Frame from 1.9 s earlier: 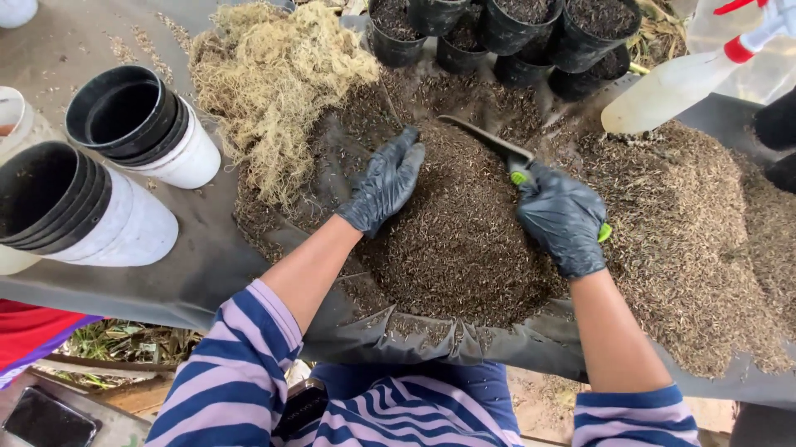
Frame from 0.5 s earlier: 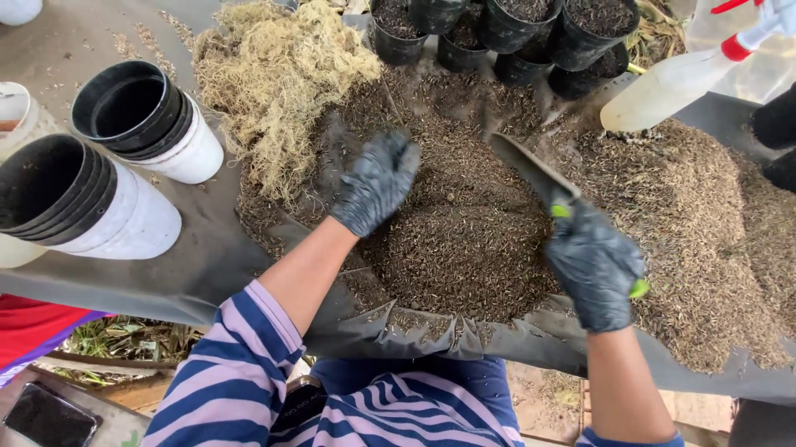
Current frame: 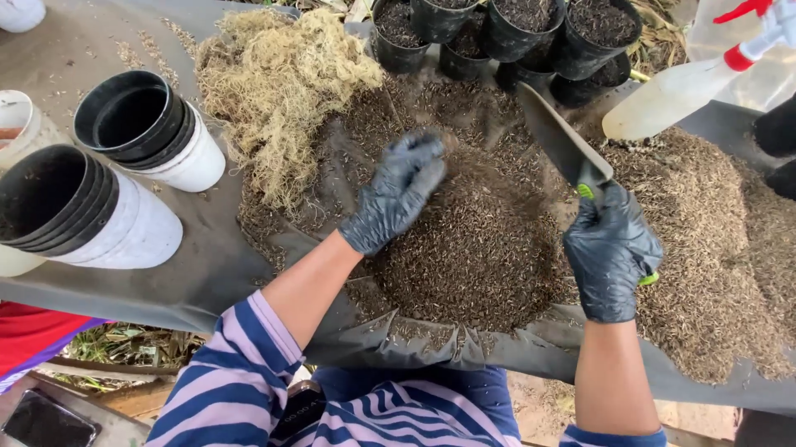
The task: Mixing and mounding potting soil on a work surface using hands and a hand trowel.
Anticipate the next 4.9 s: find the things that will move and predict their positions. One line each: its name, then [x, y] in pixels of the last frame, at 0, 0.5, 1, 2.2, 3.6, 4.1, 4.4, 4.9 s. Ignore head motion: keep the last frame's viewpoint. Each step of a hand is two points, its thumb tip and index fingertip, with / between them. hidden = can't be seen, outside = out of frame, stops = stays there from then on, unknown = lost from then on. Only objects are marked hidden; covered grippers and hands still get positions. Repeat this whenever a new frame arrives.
hand trowel with grey and green handle: [585, 176] [599, 199] [592, 204] stops
mound of dark potting soil mix: [460, 238] [462, 238] [457, 234] [459, 231] [478, 225] [465, 231] [457, 223] [455, 228]
left hand: [444, 164]/[452, 139] [418, 154]/[412, 130] [453, 191]/[436, 148] [437, 166]/[444, 150] [478, 96]/[492, 115] [454, 171]/[474, 108] [418, 147]/[429, 136] [406, 145]/[423, 143]
right hand: [594, 191]/[595, 203] [576, 216]/[623, 193] [488, 207]/[488, 181] [465, 164]/[454, 132] [509, 156]/[491, 107] [499, 175]/[485, 141] [425, 323]/[398, 282] [411, 241]/[393, 231]

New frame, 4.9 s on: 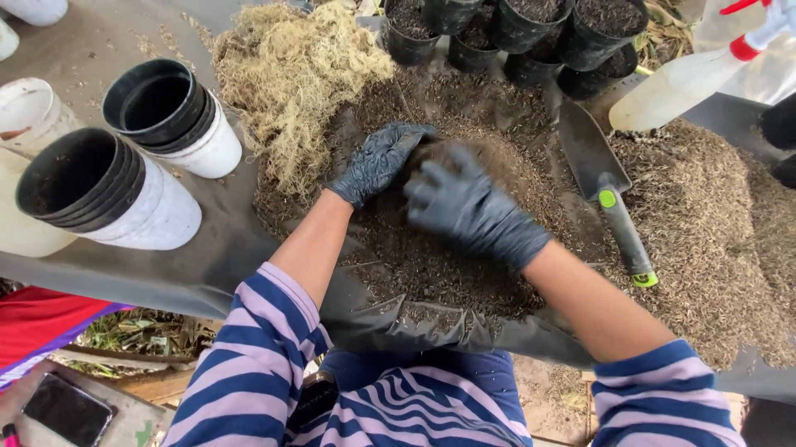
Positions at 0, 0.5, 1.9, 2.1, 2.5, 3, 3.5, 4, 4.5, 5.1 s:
mound of dark potting soil mix: [466, 214] [467, 205] [465, 202] [452, 195] [467, 199] [483, 190] [474, 204] [473, 195] [469, 199] [477, 192]
left hand: [420, 132]/[436, 130] [432, 134]/[441, 129] [418, 119]/[437, 123] [412, 119]/[412, 88] [429, 236]/[444, 110] [464, 187]/[476, 125] [446, 144]/[477, 90] [376, 96]/[386, 91] [430, 114]/[427, 101] [476, 132]/[477, 113]
right hand: [423, 227]/[405, 215] [519, 302]/[473, 314] [471, 142]/[447, 155] [467, 188]/[478, 145] [468, 229]/[513, 135] [484, 200]/[494, 112] [520, 144]/[500, 105] [373, 218]/[359, 192] [529, 140]/[527, 123] [494, 133]/[504, 89]

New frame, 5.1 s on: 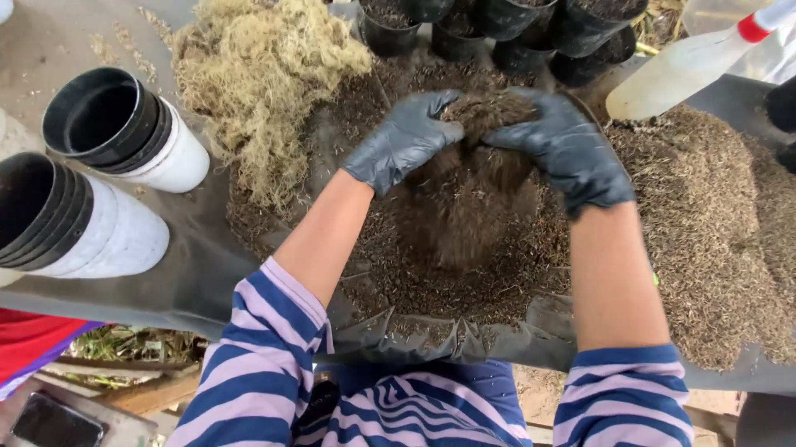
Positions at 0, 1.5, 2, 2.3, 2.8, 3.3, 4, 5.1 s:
mound of dark potting soil mix: [466, 199] [456, 212] [451, 220] [450, 219] [457, 203] [452, 210] [456, 200] [468, 202]
left hand: [464, 134]/[465, 112] [427, 130]/[424, 127] [428, 119]/[424, 121] [439, 118]/[447, 116] [449, 130]/[465, 123] [425, 105]/[436, 107] [446, 115]/[447, 98] [372, 74]/[381, 89]
right hand: [482, 137]/[492, 86] [505, 141]/[489, 113] [510, 125]/[484, 134] [495, 172]/[467, 151] [440, 333]/[406, 297] [455, 157]/[441, 132] [459, 135]/[466, 92] [357, 207]/[354, 187]

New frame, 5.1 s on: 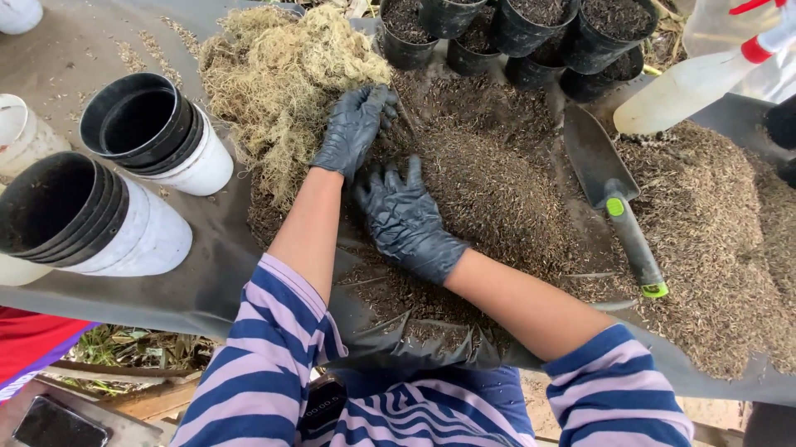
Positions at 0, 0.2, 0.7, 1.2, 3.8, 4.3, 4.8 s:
left hand: [388, 84]/[395, 98] [400, 100]/[400, 101] [419, 196]/[401, 126] [463, 227]/[463, 142] [414, 116]/[434, 118] [418, 121]/[430, 126] [416, 129]/[426, 144]
right hand: [371, 212]/[368, 192] [405, 211]/[412, 202] [545, 227]/[582, 174] [488, 237]/[523, 163] [421, 314]/[411, 300] [489, 257]/[453, 264] [532, 299]/[480, 327]

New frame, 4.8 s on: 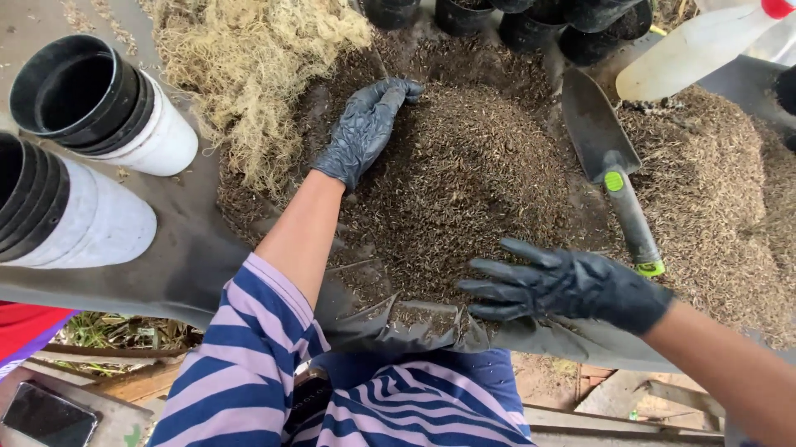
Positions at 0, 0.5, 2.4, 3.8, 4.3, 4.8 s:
left hand: [404, 96]/[416, 114] [417, 93]/[425, 98] [400, 135]/[410, 124] [458, 187]/[407, 93] [455, 148]/[474, 60] [441, 102]/[434, 84]
right hand: [527, 278]/[473, 308] [456, 263]/[440, 262] [409, 116]/[423, 82] [500, 143]/[505, 126] [498, 124]/[510, 77] [460, 205]/[462, 159]

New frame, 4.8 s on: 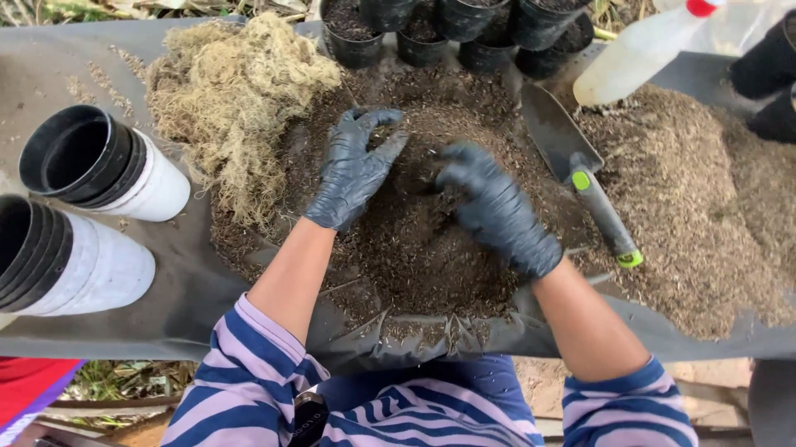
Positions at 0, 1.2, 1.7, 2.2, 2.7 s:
left hand: [406, 130]/[398, 115] [360, 120]/[355, 107] [371, 129]/[357, 104] [394, 116]/[393, 109] [442, 159]/[411, 144]
right hand: [434, 222]/[431, 180] [385, 122]/[398, 111] [404, 160]/[402, 135] [444, 157]/[445, 137] [452, 170]/[475, 141]

